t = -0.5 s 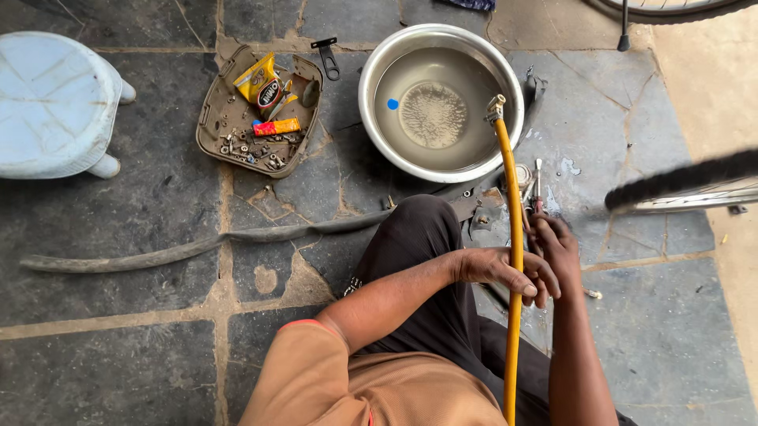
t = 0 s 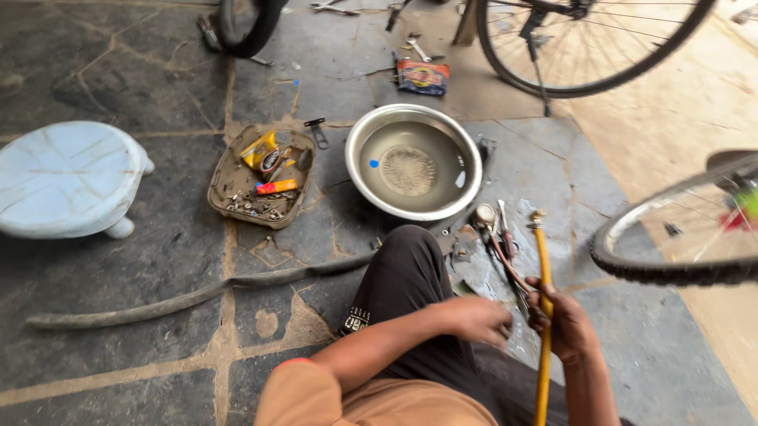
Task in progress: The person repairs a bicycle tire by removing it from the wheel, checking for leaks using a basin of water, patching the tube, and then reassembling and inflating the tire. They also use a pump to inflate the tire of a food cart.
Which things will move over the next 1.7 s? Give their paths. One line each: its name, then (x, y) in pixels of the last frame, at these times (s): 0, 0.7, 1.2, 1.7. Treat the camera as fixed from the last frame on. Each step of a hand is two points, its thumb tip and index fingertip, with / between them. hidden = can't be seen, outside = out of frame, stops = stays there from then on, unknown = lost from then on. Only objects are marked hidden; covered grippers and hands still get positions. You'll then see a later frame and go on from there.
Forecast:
yellow air hose with metal nozzle: (546, 314) outside (709, 391) (664, 269)
left hand: (503, 347)/(500, 332) (314, 288)/(310, 278) (331, 327)/(308, 304) (342, 336)/(320, 305)
right hand: (549, 287)/(528, 279) outside (479, 294)/(464, 305) (542, 248)/(544, 253)

